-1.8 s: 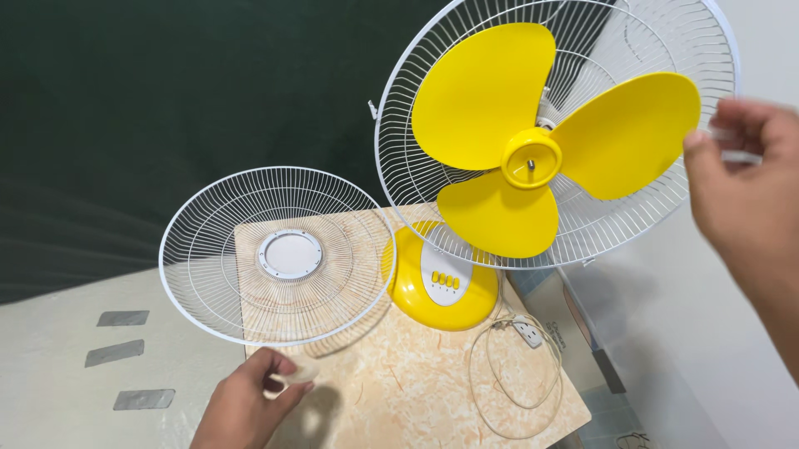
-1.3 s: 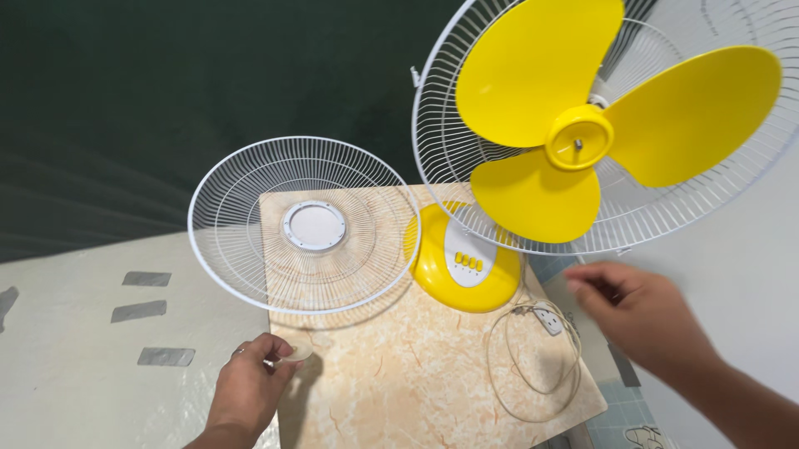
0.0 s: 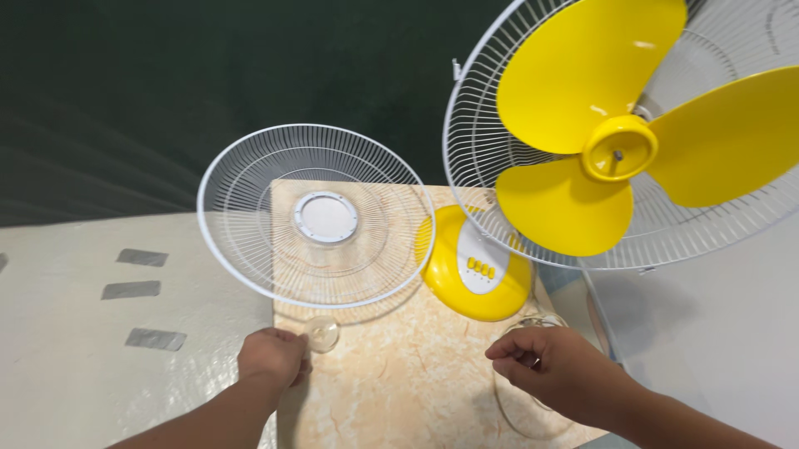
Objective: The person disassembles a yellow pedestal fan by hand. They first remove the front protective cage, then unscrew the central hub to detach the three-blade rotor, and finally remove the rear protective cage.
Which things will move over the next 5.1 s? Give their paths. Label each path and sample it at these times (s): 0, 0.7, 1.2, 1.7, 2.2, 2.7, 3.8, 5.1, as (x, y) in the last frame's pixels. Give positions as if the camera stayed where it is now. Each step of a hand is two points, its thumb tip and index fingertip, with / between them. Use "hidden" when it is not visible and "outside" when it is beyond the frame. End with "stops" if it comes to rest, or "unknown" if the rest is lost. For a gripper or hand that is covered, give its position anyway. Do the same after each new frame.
yellow three-blade fan rotor: (618, 151) (618, 151) (618, 151) (618, 151) (618, 151) (606, 166) (613, 166) (614, 169)
left hand: (304, 338)/(300, 349) (326, 373)/(320, 380) (362, 350)/(359, 357) (421, 268)/(421, 274) (554, 190)/(533, 192) (615, 174)/(584, 172) (618, 178)/(496, 134) (563, 138)/(548, 141)
right hand: (496, 365)/(492, 358) (527, 272)/(525, 280) (587, 253)/(576, 258) (624, 243)/(612, 247) (671, 209)/(666, 205) (649, 192)/(634, 199) (639, 182)/(616, 191) (638, 181)/(615, 180)

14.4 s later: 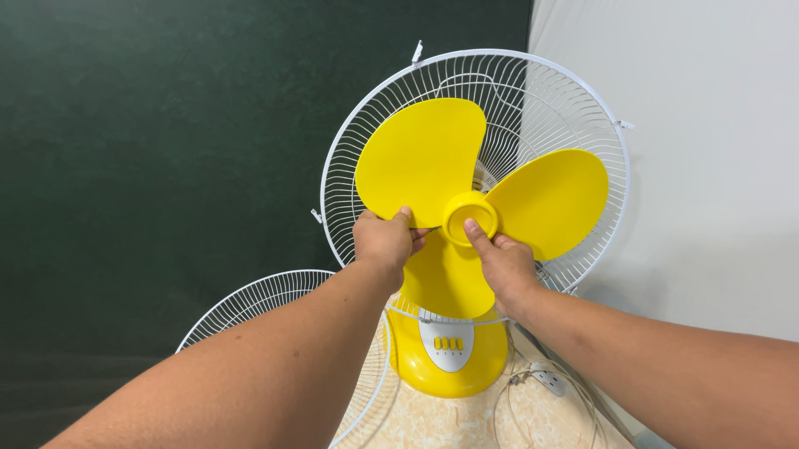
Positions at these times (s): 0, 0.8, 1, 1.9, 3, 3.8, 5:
left hand: (404, 209)/(405, 209) (408, 207)/(407, 205) (408, 206)/(408, 207) (456, 229)/(443, 220) (454, 235)/(437, 216) (465, 233)/(445, 208) (453, 232)/(433, 204)
right hand: (469, 223)/(460, 236) (471, 223)/(461, 238) (472, 225)/(458, 238) (458, 263)/(469, 278) (483, 235)/(492, 209) (480, 231)/(493, 219) (478, 230)/(491, 222)

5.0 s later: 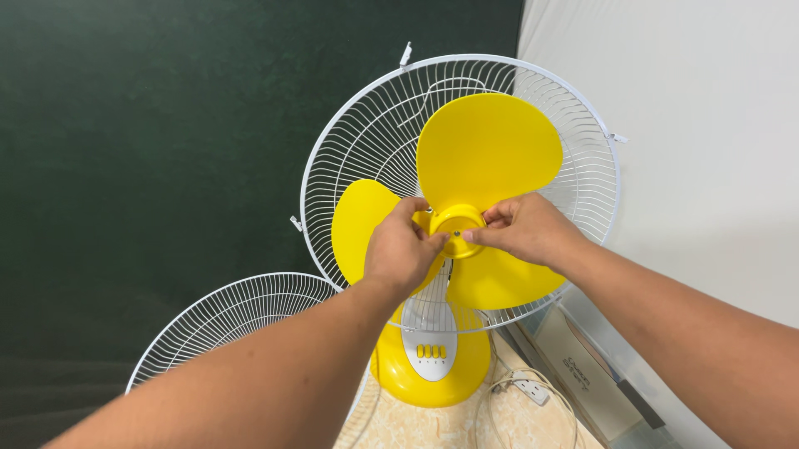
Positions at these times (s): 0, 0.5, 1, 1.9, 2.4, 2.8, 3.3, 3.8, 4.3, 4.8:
left hand: (443, 241)/(423, 211) (378, 241)/(322, 212) (353, 231)/(324, 212) (436, 265)/(418, 269) (438, 236)/(429, 250) (441, 233)/(443, 243) (452, 232)/(457, 239) (448, 236)/(453, 240) stops
right hand: (468, 239)/(481, 230) (462, 242)/(488, 227) (462, 240)/(486, 232) (461, 233)/(471, 237) (461, 233)/(467, 239) (459, 230)/(464, 234) stops

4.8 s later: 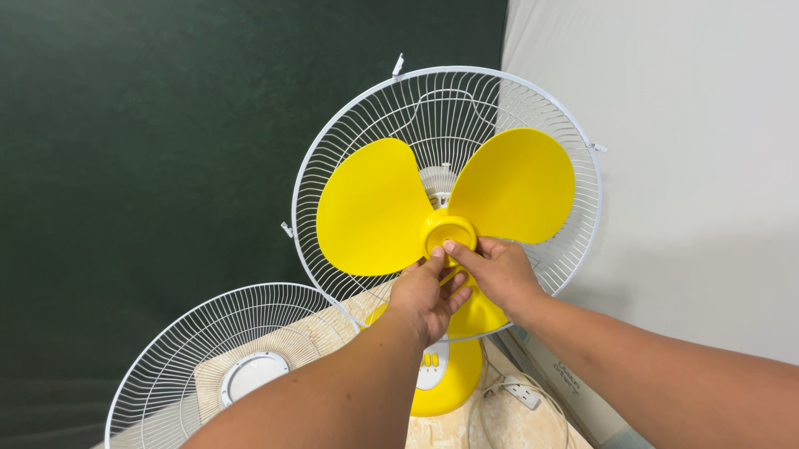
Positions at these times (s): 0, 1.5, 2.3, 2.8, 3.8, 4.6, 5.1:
yellow three-blade fan rotor: (449, 238) (449, 242) (450, 242) (451, 243) (452, 246) (454, 259) (440, 271)
left hand: (439, 249)/(444, 251) (442, 256)/(445, 255) (442, 256)/(446, 256) (443, 257)/(447, 257) (444, 259)/(447, 261) (439, 280)/(449, 283) (426, 292)/(437, 294)
right hand: (453, 245)/(450, 249) (456, 252)/(453, 257) (457, 252)/(454, 256) (458, 253)/(455, 257) (459, 255)/(457, 262) (458, 269)/(455, 279) (447, 281)/(443, 292)

